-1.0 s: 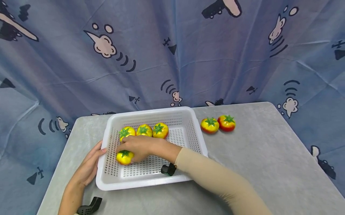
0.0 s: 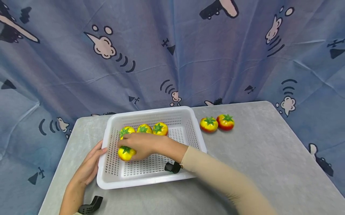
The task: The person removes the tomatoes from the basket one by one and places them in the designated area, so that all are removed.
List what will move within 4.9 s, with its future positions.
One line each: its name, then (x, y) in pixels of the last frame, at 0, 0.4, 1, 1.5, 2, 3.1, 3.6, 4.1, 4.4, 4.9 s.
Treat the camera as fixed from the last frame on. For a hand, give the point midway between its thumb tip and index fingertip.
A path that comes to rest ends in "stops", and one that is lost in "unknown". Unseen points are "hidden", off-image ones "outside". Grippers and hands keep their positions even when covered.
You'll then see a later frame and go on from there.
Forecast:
yellow-red tomato: (127, 153) (129, 151) (137, 147) (148, 142) (160, 137) (187, 130) (197, 127) (206, 127) (212, 124) (226, 119)
right hand: (129, 154) (133, 150) (142, 147) (152, 143) (163, 138) (191, 131) (202, 128) (211, 128) (217, 125) (230, 120)

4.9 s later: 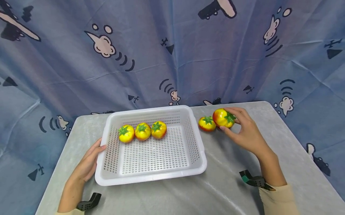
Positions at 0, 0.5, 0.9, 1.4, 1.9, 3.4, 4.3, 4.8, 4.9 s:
yellow-red tomato: (224, 118) (234, 116) (238, 115) (241, 117) (242, 120) (241, 121) stops
right hand: (227, 119) (238, 116) (242, 115) (245, 116) (248, 118) (245, 119) (245, 118) (239, 115) (236, 114)

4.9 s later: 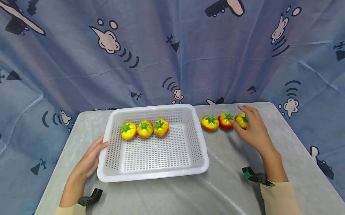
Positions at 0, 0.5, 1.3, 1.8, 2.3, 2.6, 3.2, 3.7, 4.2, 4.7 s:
right hand: (240, 115) (223, 115) (193, 118) (178, 119) (167, 121) (163, 124) (161, 126) (161, 128) (162, 129) (164, 129)

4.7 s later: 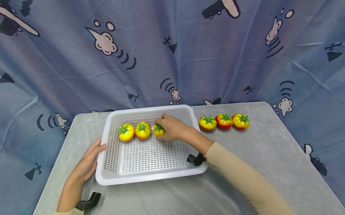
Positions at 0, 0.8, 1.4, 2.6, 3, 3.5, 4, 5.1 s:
yellow-red tomato: (161, 130) (163, 127) (171, 125) (200, 125) (210, 125) (214, 131) (213, 134) (212, 138)
right hand: (162, 130) (164, 127) (173, 126) (203, 125) (213, 125) (217, 131) (215, 134) (214, 138)

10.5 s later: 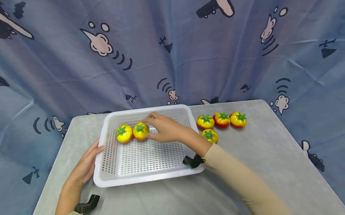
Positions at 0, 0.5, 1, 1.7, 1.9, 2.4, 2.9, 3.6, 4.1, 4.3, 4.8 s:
yellow-red tomato: (141, 131) (141, 131) (140, 132) (140, 133) (141, 133) (141, 133) (143, 132) (147, 131) (152, 131) (155, 129) (168, 128)
right hand: (150, 129) (145, 130) (142, 129) (141, 132) (142, 133) (143, 134) (145, 133) (148, 132) (153, 132) (156, 130) (169, 130)

